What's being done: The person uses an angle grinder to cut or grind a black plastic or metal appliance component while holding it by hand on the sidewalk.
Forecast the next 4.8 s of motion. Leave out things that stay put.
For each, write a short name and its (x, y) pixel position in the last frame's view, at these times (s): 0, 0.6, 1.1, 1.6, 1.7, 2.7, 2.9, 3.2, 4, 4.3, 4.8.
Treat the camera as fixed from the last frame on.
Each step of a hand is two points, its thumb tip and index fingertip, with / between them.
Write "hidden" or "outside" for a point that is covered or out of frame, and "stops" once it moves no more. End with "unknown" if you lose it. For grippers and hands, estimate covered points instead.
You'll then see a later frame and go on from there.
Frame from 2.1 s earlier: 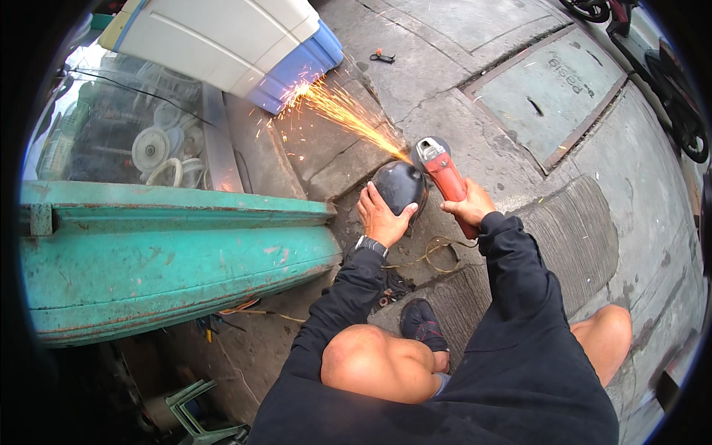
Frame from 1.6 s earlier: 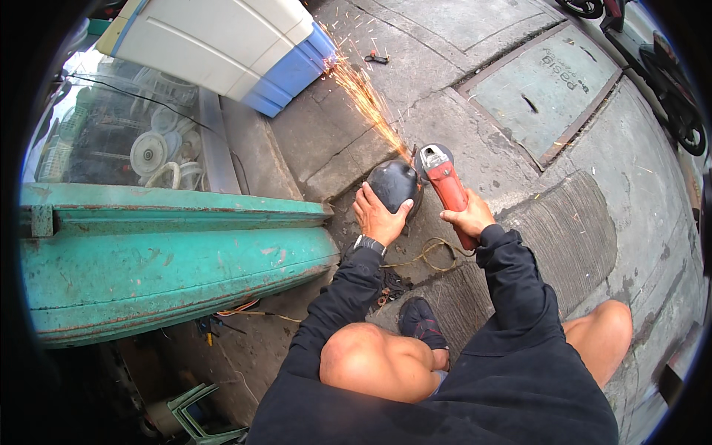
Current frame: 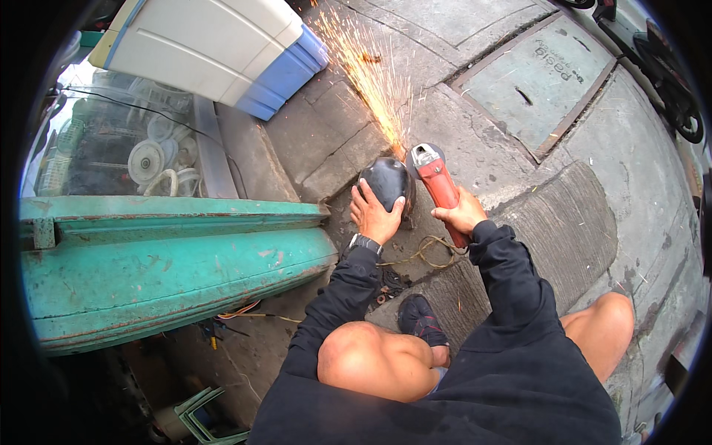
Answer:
red angle grinder: (438, 184) (434, 173) (434, 176) (441, 183) (441, 183) (441, 177) (443, 180) (437, 176) (434, 173) (441, 182) (432, 170)
right hand: (434, 212)/(451, 195) (429, 200)/(446, 184) (431, 202)/(448, 185) (436, 211)/(454, 194) (436, 210)/(454, 194) (439, 204)/(453, 188) (439, 207)/(453, 188) (436, 205)/(451, 187) (433, 201)/(449, 184) (436, 210)/(452, 192) (432, 199)/(448, 181)

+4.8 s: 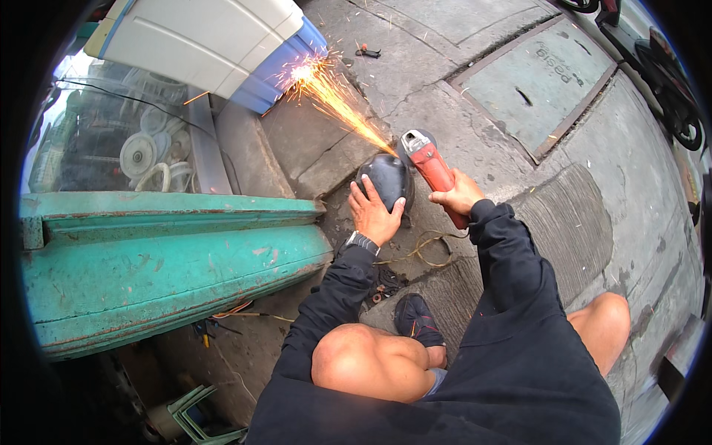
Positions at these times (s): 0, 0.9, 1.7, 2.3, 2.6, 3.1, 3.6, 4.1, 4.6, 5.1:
left hand: (400, 201)/(361, 176) (400, 201)/(360, 177) (401, 200)/(361, 177) (401, 200)/(361, 177) (402, 197)/(360, 177) (398, 211)/(363, 175) stops

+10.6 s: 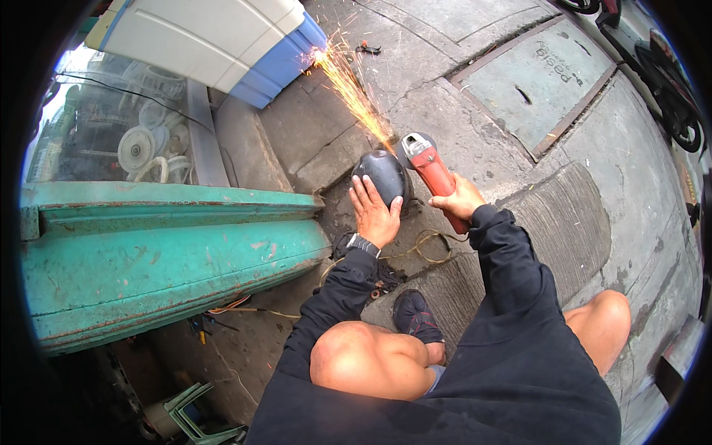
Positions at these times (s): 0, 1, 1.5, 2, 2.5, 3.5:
red angle grinder: (434, 174) (435, 175) (425, 164) (424, 161) (436, 177) (420, 159)
right hand: (431, 202)/(446, 183) (433, 204)/(448, 185) (426, 193)/(440, 175) (424, 189)/(437, 170) (434, 206)/(449, 185) (422, 187)/(435, 168)

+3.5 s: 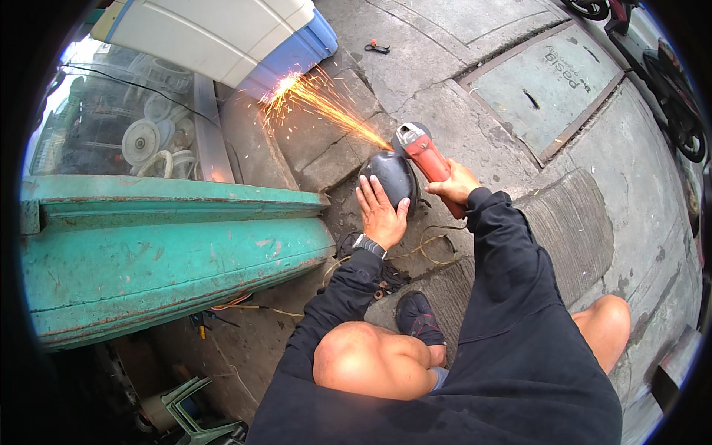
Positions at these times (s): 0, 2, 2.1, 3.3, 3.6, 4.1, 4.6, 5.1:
red angle grinder: (428, 160) (440, 177) stops
right hand: (429, 189)/(443, 170) (437, 205)/(453, 185) stops

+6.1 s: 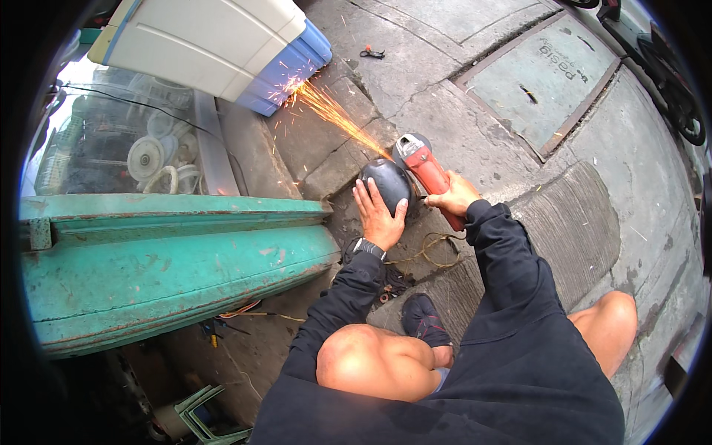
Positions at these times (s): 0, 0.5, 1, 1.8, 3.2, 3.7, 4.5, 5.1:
red angle grinder: (429, 172) (440, 186) (430, 174) (439, 186) (438, 184) (427, 173) (441, 185) (429, 170)
right hand: (428, 202)/(443, 182) (437, 215)/(452, 194) (429, 204)/(445, 182) (438, 216)/(455, 193) (438, 216)/(454, 191) (428, 202)/(441, 180) (440, 217)/(456, 195) (430, 201)/(442, 181)

